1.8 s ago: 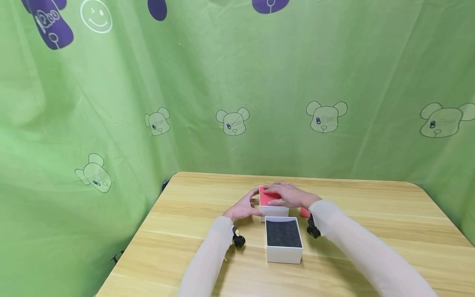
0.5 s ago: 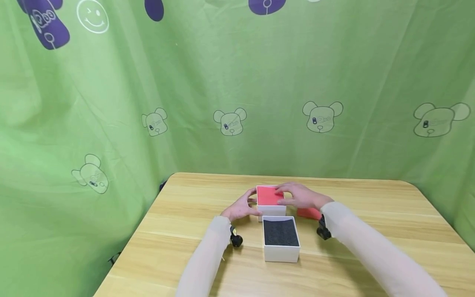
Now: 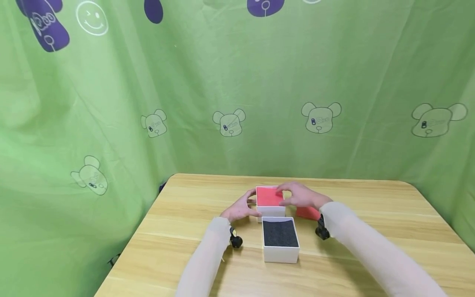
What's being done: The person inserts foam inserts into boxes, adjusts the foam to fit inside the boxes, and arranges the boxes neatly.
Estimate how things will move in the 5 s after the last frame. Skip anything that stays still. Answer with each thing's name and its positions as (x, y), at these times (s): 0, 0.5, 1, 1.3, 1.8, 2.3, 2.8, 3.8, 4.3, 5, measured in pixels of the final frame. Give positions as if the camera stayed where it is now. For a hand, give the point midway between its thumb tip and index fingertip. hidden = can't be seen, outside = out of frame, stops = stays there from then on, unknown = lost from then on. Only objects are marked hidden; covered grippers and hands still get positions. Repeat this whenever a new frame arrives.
red foam insert: (309, 212) (309, 212) (309, 212) (309, 212) (310, 208) (310, 208) (309, 207) (295, 187) (281, 183) (269, 194)
right hand: (288, 197) (287, 197) (307, 188) (315, 199) (316, 207) (316, 208) (317, 206) (304, 187) (290, 184) (279, 193)

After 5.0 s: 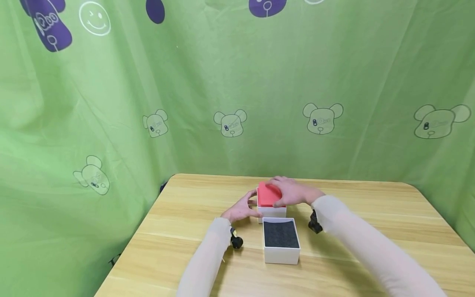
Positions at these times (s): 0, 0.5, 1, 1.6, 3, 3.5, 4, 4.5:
right hand: (280, 194) (279, 196) (276, 197) stops

